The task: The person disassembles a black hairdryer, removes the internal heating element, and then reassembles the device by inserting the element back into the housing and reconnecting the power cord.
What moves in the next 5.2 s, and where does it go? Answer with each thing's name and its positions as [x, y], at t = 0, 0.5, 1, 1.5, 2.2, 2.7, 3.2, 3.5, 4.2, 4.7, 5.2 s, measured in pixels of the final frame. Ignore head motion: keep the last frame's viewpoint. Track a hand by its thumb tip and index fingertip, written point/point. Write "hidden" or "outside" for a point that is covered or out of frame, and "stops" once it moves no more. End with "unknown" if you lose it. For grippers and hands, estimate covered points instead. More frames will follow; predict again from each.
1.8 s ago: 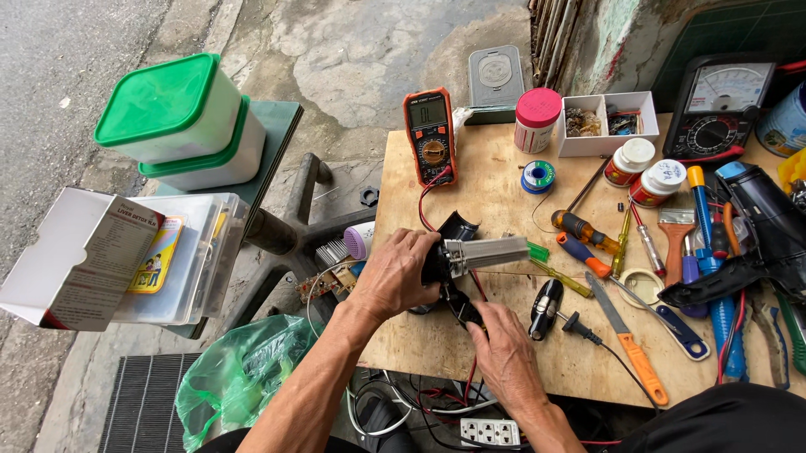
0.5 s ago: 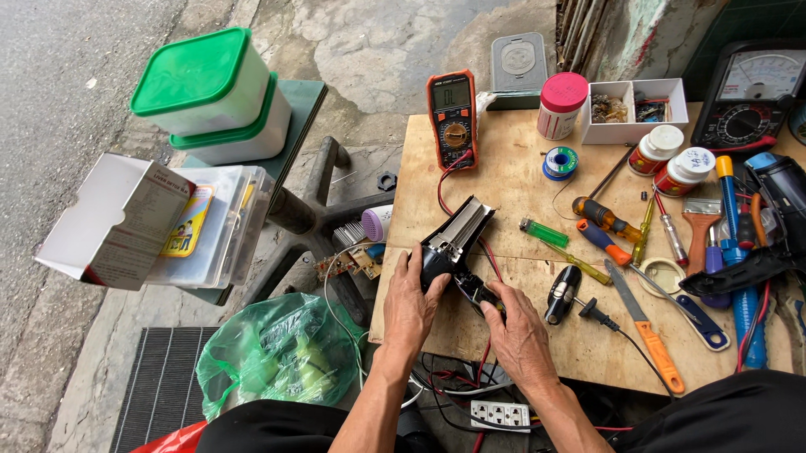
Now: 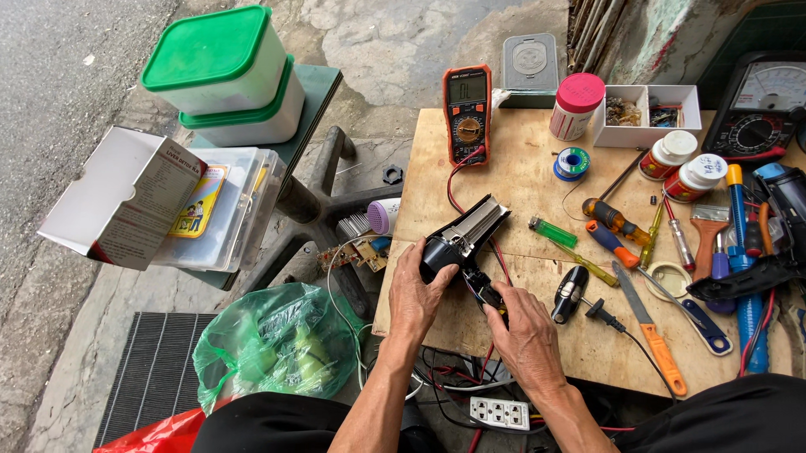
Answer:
black hairdryer housing: [455, 257] [452, 256] [462, 244] [467, 242] [470, 245] [473, 246] [472, 246] [474, 246] [467, 247] stops
silver-grey heating element: [479, 225] [475, 222] [486, 213] [493, 210] [496, 212] stops
left hand: [453, 267]/[422, 238] [454, 265]/[423, 241] [461, 254]/[431, 224] [464, 251]/[441, 227] [464, 254]/[441, 228] [465, 256]/[443, 231] [466, 256]/[442, 230] [467, 257]/[442, 230] [472, 283]/[455, 278] [491, 302]/[484, 291] [485, 277]/[482, 276]
right hand: [487, 309]/[493, 285] [492, 301]/[496, 281] [503, 289]/[507, 279] [506, 285]/[511, 275] [505, 288]/[511, 287] [505, 291]/[513, 285] [505, 295]/[514, 287] [502, 292]/[512, 290] [498, 291]/[502, 283] [512, 290]/[504, 286] [523, 259]/[522, 261]

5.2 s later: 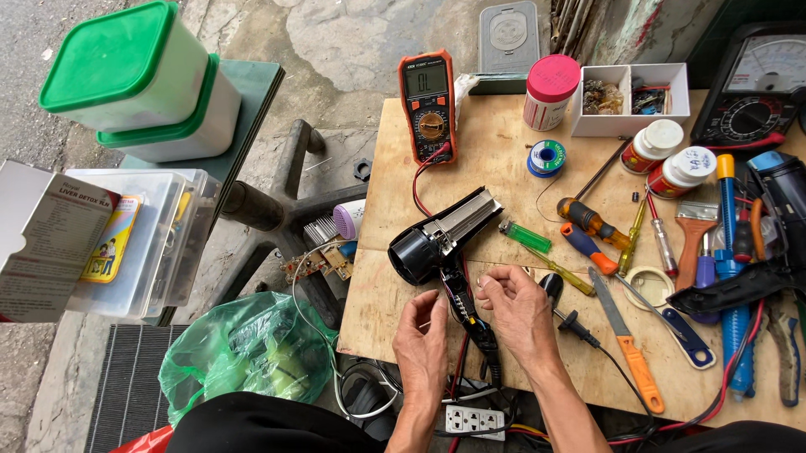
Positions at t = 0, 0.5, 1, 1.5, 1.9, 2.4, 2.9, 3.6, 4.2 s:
left hand: [442, 301]/[441, 297] [455, 278]/[452, 275] [461, 272]/[460, 269] [461, 271]/[460, 270] [456, 296]/[457, 267] [445, 286]/[439, 283] [451, 272]/[453, 278] [457, 280]/[440, 283] [461, 274]/[458, 273]
right hand: [484, 279]/[484, 280] [474, 275]/[468, 273] [473, 272]/[468, 271] [471, 273]/[467, 269] [481, 264]/[478, 266] [463, 263]/[459, 267] [462, 263]/[463, 269] [469, 261]/[468, 258] [474, 264]/[472, 261]

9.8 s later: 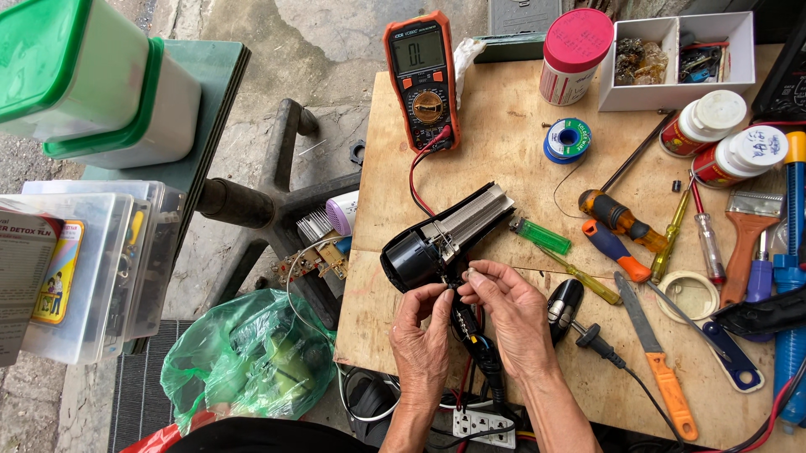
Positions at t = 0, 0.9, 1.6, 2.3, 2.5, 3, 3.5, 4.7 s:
right hand: [473, 279]/[470, 267] [470, 281]/[473, 272] [467, 283]/[467, 276] [463, 284]/[461, 276] [462, 284]/[461, 278] [465, 285]/[461, 281] [470, 281]/[461, 276] [471, 279]/[463, 267]

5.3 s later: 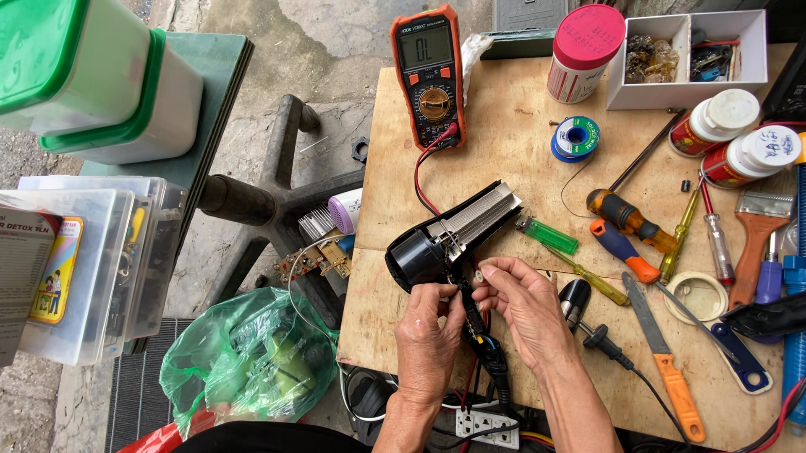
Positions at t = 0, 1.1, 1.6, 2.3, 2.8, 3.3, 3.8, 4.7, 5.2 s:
right hand: [485, 270]/[480, 268] [471, 265]/[474, 282] [480, 261]/[483, 272] [466, 263]/[471, 288] [466, 265]/[472, 280] [471, 274]/[464, 280] [468, 274]/[469, 284] [480, 271]/[475, 278] [476, 269]/[472, 275]

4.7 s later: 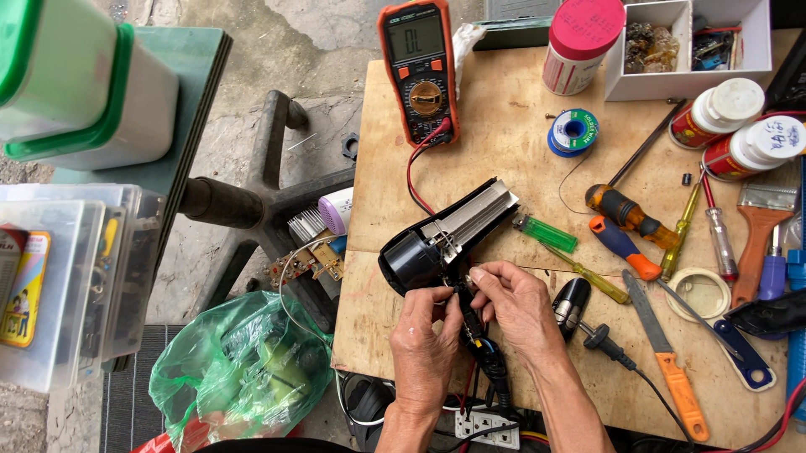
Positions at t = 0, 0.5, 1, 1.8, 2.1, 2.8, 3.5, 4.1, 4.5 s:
left hand: [454, 299]/[452, 294] [455, 298]/[453, 293] [452, 297]/[451, 293] [452, 297]/[448, 292] [451, 297]/[448, 293] [455, 300]/[454, 294] [457, 295]/[456, 298] [457, 316]/[457, 291] [445, 330]/[440, 294]

